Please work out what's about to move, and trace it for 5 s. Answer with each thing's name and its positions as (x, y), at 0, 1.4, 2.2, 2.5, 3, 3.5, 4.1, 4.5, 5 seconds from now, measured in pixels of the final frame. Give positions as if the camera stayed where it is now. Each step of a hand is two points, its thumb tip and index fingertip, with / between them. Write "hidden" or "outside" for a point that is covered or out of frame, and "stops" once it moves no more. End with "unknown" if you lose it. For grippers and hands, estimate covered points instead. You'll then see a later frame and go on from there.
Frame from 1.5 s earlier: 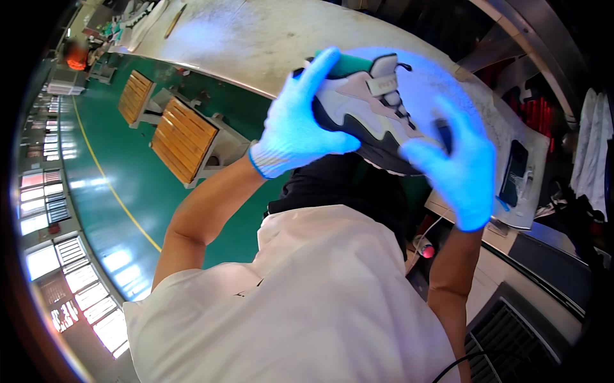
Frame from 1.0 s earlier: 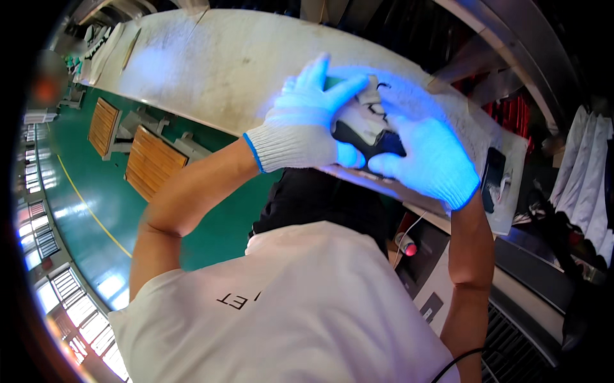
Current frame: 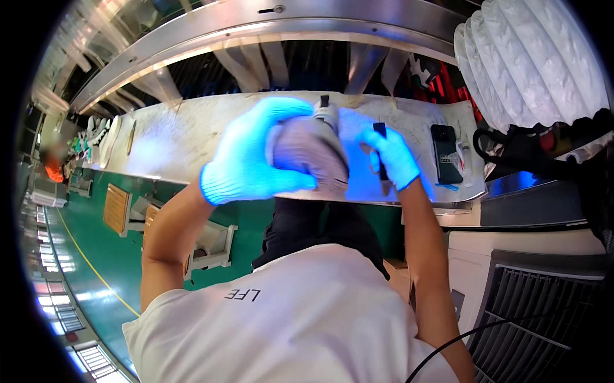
white and gray sneaker with dark sole: (312, 148) (313, 170) (304, 186) (309, 181) (298, 175) (307, 174) (300, 177) (304, 166) (300, 169)
black-handled scraper tool: (381, 148) (363, 156) (314, 147) (342, 149) (312, 132) (343, 152) (323, 111) (349, 148) (343, 155)
left hand: (311, 177)/(306, 114) (309, 198)/(299, 137) (314, 208)/(307, 152) (309, 212)/(304, 153) (298, 201)/(296, 148) (314, 206)/(304, 154) (312, 205)/(298, 163) (319, 203)/(304, 160) (321, 204)/(306, 163)
right hand: (364, 134)/(361, 136) (397, 114)/(367, 127) (309, 102)/(304, 123) (348, 112)/(339, 132) (329, 94)/(320, 110) (356, 113)/(346, 129) (313, 95)/(306, 118) (368, 113)/(357, 127) (360, 111)/(353, 132)

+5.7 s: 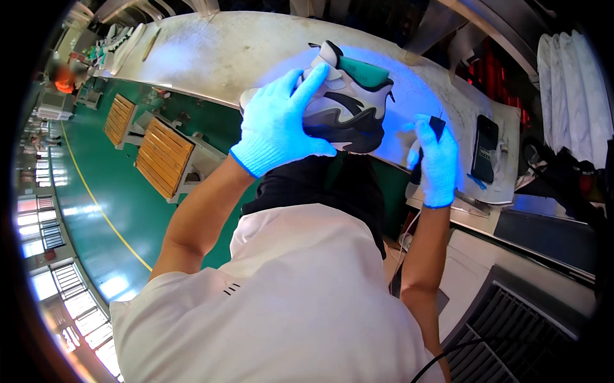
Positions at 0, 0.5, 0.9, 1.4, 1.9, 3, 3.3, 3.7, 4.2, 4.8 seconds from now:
white and gray sneaker with dark sole: (331, 105) (329, 110) (329, 113) (327, 111) (327, 109) (344, 106) (343, 104) (346, 107) (358, 124) (314, 119)
black-handled scraper tool: (428, 146) (391, 135) (391, 122) (386, 118) (377, 104) hidden hidden hidden hidden (379, 153)
left hand: (327, 144)/(325, 64) (324, 152)/(320, 72) (325, 159)/(321, 82) (307, 151)/(304, 75) (307, 142)/(296, 81) (351, 142)/(321, 83) (357, 133)/(324, 81) (334, 152)/(326, 89) (327, 145)/(338, 89) (307, 149)/(321, 81)
right hand: (421, 122)/(415, 120) (360, 154)/(375, 121) (358, 147)/(363, 126) (348, 137)/(377, 113) (331, 143)/(391, 101) (361, 137)/(391, 112) (373, 143)/(386, 118) (368, 137)/(387, 116) (378, 153)/(391, 127) (393, 125)/(375, 134)

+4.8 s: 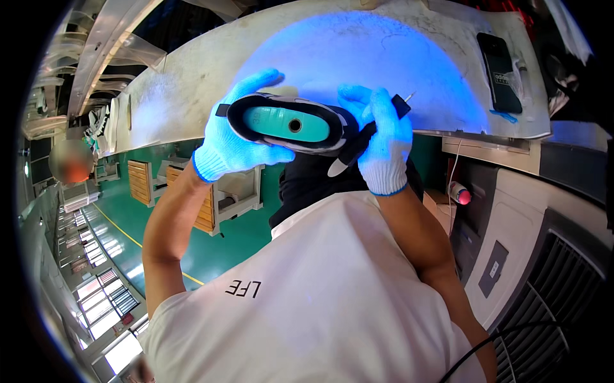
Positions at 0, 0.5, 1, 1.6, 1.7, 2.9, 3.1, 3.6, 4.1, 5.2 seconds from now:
white and gray sneaker with dark sole: (286, 123) (279, 125) (280, 131) (281, 126) (279, 117) (286, 46) (290, 60) hidden hidden hidden
black-handled scraper tool: (366, 137) (361, 80) (348, 93) (386, 55) (397, 53) (378, 75) (401, 61) (398, 85) stops
left hand: (291, 158)/(276, 77) (276, 147)/(262, 110) (278, 156)/(267, 130) (297, 155)/(273, 109) (298, 141)/(274, 95) (268, 89)/(255, 39) (273, 100)/(257, 56) unknown
right hand: (380, 90)/(364, 108) (347, 59)/(337, 79) (314, 82)/(312, 97) (351, 24)/(369, 33) (363, 26)/(383, 34) (366, 85)/(375, 67) (368, 74)/(384, 31) unknown

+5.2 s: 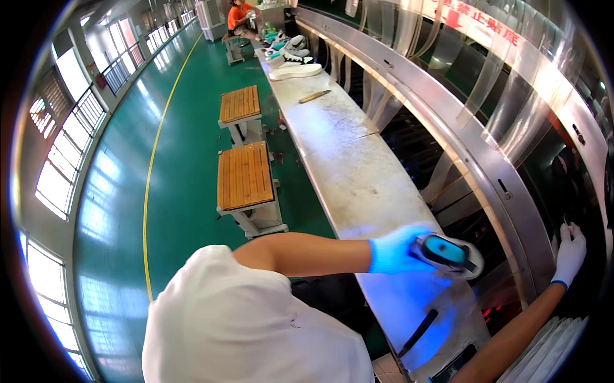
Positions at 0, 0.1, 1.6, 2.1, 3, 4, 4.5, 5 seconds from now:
white sneaker upper on green last: (447, 256) (389, 258) (366, 259) (374, 258) (403, 322) (387, 324) (387, 321) (386, 318)
black shoe sole with pink tread: hidden hidden (401, 307) (402, 300) (371, 349) (360, 356) (352, 347) (344, 354)
left hand: (435, 264)/(443, 242) (381, 263)/(391, 236) (330, 284)/(337, 292) (345, 272)/(359, 277) (368, 340)/(377, 336) (357, 360)/(350, 345) (344, 347)/(368, 330) (344, 339)/(359, 326)
right hand: (567, 225)/(571, 222) (566, 222)/(572, 220) (354, 331)/(383, 323) (368, 323)/(386, 318) (382, 355)/(401, 351) (357, 354)/(374, 364) (343, 341)/(391, 347) (327, 332)/(376, 329)

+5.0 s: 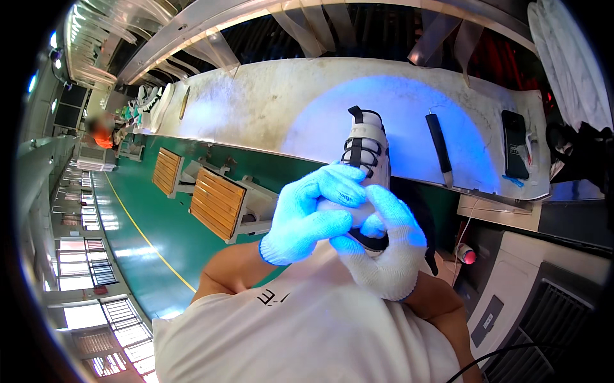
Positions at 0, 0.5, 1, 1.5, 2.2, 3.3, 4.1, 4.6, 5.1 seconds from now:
white sneaker upper on green last: (363, 168) (366, 158) (356, 152) (357, 152) (345, 139) (344, 131) (350, 123) (343, 130) (341, 128)
black shoe sole with pink tread: (369, 239) (359, 219) (343, 201) (343, 198) (332, 179) (329, 163) (326, 157) stops
left hand: (345, 228)/(352, 201) (349, 238)/(352, 193) (336, 212)/(337, 171) (335, 206)/(335, 163) (322, 192)/(320, 153) (309, 171)/(309, 133) (334, 149)/(312, 123) (300, 166)/(325, 120) (297, 162)/(327, 118)
right hand: (335, 236)/(364, 187) (329, 217)/(372, 174) (314, 202)/(349, 159) (317, 203)/(359, 154) (322, 192)/(351, 142) (326, 184)/(356, 133) (314, 169)/(342, 117) (337, 176)/(363, 130) (337, 172)/(360, 125)

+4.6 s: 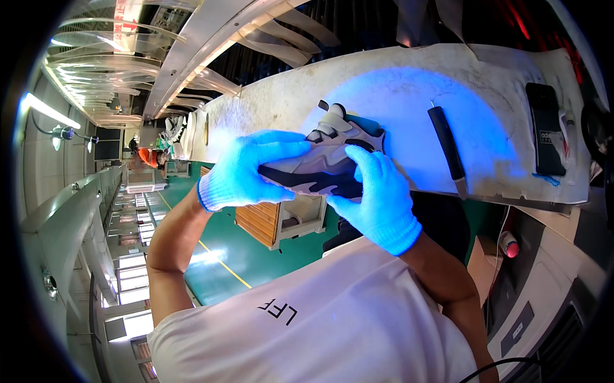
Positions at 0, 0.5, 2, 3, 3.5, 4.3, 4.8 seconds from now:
white sneaker upper on green last: (328, 151) (328, 148) (374, 139) (307, 191) (356, 192) (359, 187) (350, 190)
black shoe sole with pink tread: (317, 182) (315, 182) (385, 182) (299, 213) (329, 205) (332, 200) (336, 222)
left hand: (290, 197)/(305, 147) (287, 194)/(307, 144) (367, 230)/(356, 185) (292, 274)/(283, 261) (376, 288)/(382, 262) (371, 278)/(381, 252) (346, 247)/(340, 184)
right hand: (334, 197)/(349, 148) (332, 194)/(348, 140) (379, 214)/(404, 170) (279, 270)/(278, 216) (317, 297)/(318, 247) (331, 294)/(330, 259) (335, 270)/(321, 208)

